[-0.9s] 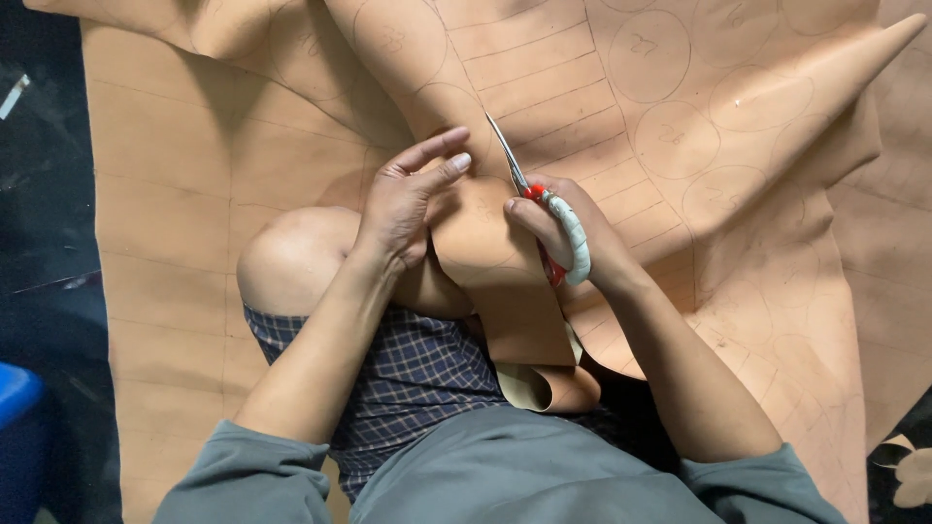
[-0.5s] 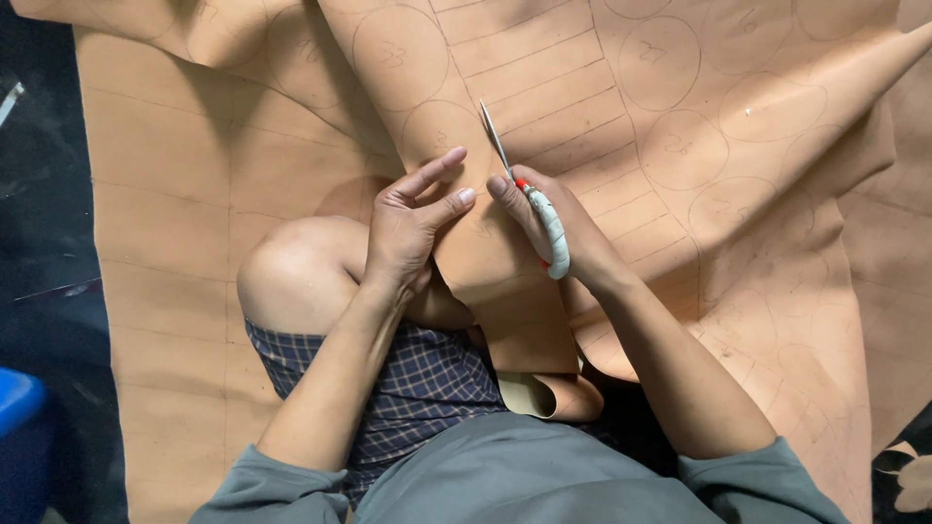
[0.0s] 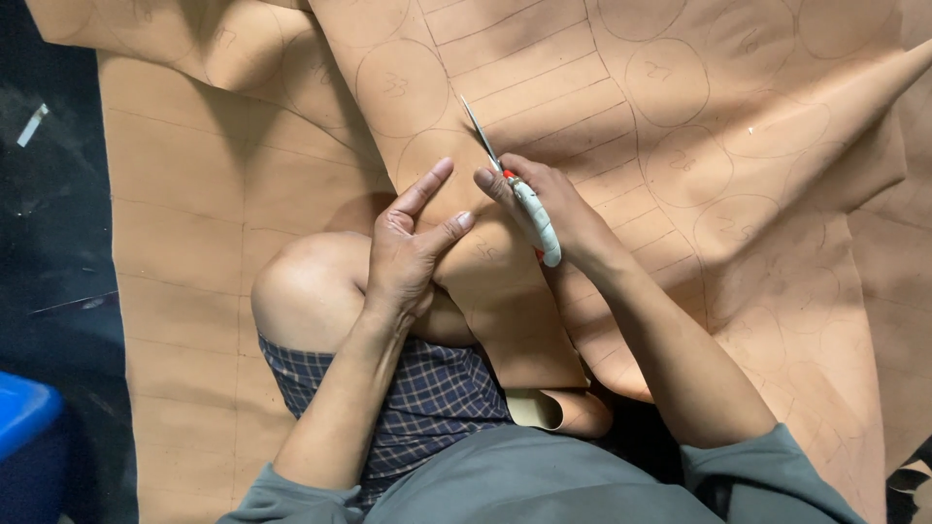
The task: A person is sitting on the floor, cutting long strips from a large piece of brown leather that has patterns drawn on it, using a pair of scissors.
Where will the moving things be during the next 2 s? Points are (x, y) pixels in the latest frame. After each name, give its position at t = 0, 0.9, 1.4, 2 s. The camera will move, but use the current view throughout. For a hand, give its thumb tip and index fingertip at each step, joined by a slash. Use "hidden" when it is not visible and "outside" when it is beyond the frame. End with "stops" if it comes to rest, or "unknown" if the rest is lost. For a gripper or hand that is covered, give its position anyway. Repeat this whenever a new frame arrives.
red scissors with white-wrapped handle: (510, 179) (484, 143) (495, 127) (466, 116)
brown leather sheet with drawn patterns: (601, 175) (578, 178) stops
left hand: (470, 214)/(441, 159) (463, 226)/(430, 163) (455, 155)/(424, 102) (413, 105)/(360, 43)
right hand: (476, 168)/(501, 197) (449, 134)/(469, 165) (467, 145)/(484, 155) (429, 115)/(455, 137)

